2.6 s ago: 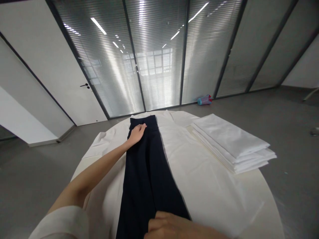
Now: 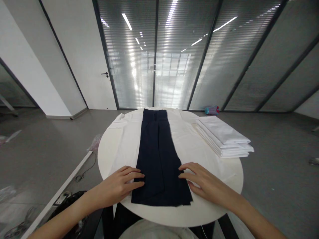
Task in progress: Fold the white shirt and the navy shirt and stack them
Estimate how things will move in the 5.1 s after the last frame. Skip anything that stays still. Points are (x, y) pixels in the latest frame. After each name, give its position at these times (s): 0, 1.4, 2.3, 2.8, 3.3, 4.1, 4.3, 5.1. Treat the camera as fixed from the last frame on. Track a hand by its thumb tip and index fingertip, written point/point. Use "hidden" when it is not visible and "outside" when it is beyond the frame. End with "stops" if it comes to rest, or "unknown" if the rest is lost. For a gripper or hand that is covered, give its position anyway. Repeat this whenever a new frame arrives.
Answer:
navy shirt: (158, 156) (157, 153) (158, 144) (157, 136) stops
left hand: (131, 185)/(147, 185) (133, 182)/(141, 181) (140, 160)/(142, 164) (143, 149)/(143, 140) (144, 150)/(144, 147) (143, 155)/(145, 151) (142, 154)/(144, 151) (154, 153)/(153, 141)
right hand: (192, 181)/(179, 179) (190, 191)/(174, 177) (178, 160)/(171, 160) (175, 153)/(174, 142) (176, 155)/(171, 144) (175, 152)/(173, 144) (176, 152)/(173, 145) (156, 153)/(158, 142)

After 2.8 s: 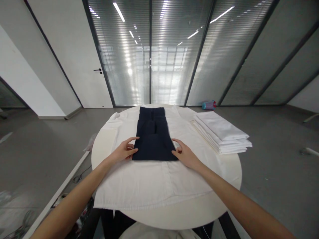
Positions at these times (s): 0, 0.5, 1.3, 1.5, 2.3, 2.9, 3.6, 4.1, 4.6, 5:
navy shirt: (154, 135) (154, 135) (153, 136) (154, 136) (153, 135) (153, 135) (146, 143) (153, 136) (155, 140) (154, 141)
left hand: (139, 149)/(139, 140) (140, 150)/(140, 147) (140, 155)/(142, 151) (138, 154)/(140, 151) (151, 152)/(150, 140) (152, 113)/(152, 112) (156, 111)/(153, 108) (159, 109)/(155, 105) (145, 117)/(144, 116) (141, 117)/(138, 117)
right hand: (173, 152)/(171, 140) (174, 154)/(169, 143) (173, 150)/(170, 142) (174, 150)/(170, 143) (153, 153)/(155, 140) (154, 153)/(155, 142) unknown

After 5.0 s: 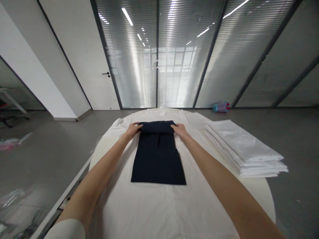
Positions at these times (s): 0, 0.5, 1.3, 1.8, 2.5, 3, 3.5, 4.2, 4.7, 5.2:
left hand: (144, 125)/(142, 124) (146, 132)/(146, 126) (151, 126)/(152, 122) (155, 131)/(155, 126) stops
right hand: (171, 125)/(171, 128) (169, 136)/(173, 131) (163, 128)/(162, 123) (155, 130)/(158, 125) (158, 129)/(163, 123) (159, 130)/(163, 124) unknown

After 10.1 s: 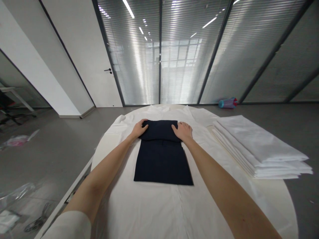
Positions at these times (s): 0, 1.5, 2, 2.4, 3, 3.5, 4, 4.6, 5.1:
navy shirt: (162, 153) (162, 152) (162, 147) (163, 161) (163, 166) (163, 164) (164, 162) (163, 163) (173, 165)
left hand: (147, 125)/(148, 120) (148, 124)/(144, 114) (147, 135)/(145, 123) (141, 150)/(148, 148) (160, 155)/(161, 142) (158, 154)/(158, 141) (148, 146)/(143, 142) (139, 164)/(145, 137) (147, 169)/(154, 141)
right hand: (173, 125)/(177, 125) (173, 125)/(177, 124) (175, 125)/(177, 114) (191, 160)/(185, 158) (162, 150)/(159, 141) (169, 150)/(169, 138) (173, 146)/(177, 144) (180, 148)/(177, 143) (196, 153)/(196, 148)

